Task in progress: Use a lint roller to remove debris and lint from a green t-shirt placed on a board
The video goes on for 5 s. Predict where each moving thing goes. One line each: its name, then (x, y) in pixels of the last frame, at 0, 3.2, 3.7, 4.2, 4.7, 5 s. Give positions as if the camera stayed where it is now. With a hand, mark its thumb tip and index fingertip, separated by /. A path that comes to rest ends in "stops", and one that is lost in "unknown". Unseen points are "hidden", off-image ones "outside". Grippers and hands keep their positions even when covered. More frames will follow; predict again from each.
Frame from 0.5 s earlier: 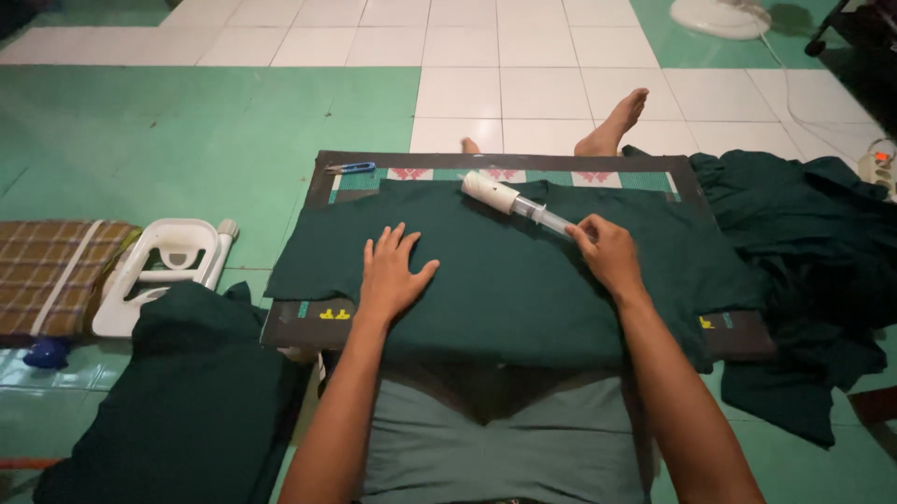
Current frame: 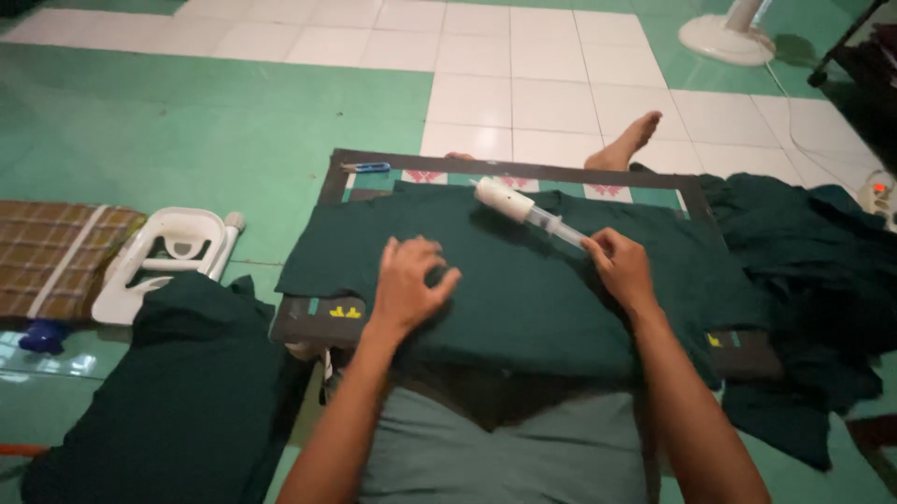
left hand: (458, 278)/(443, 264) (448, 348)/(486, 285) (449, 338)/(486, 279) (454, 335)/(487, 276) (487, 323)/(480, 265) (494, 283)/(473, 240)

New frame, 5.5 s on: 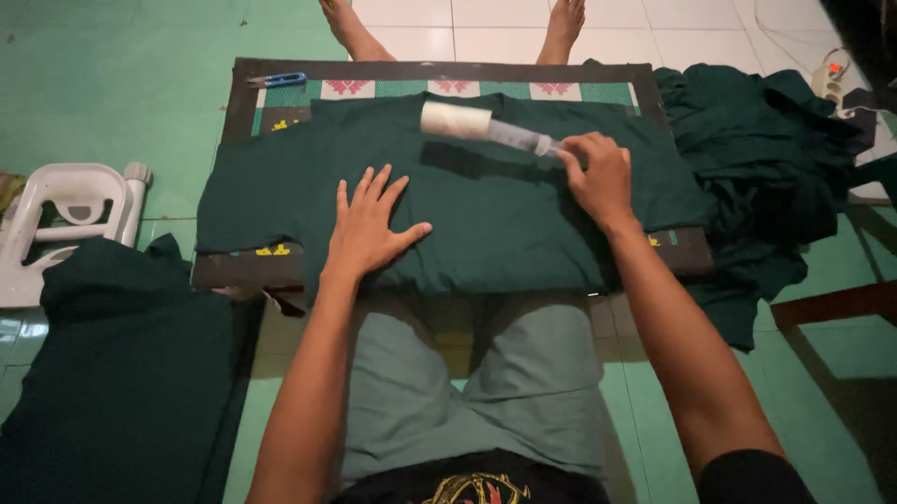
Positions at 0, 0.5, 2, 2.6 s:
lint roller with clear syringe handle: (507, 133) (520, 164) stops
right hand: (557, 156)/(560, 151) (567, 175)/(572, 166) (568, 172)/(580, 159) (567, 181)/(571, 162)

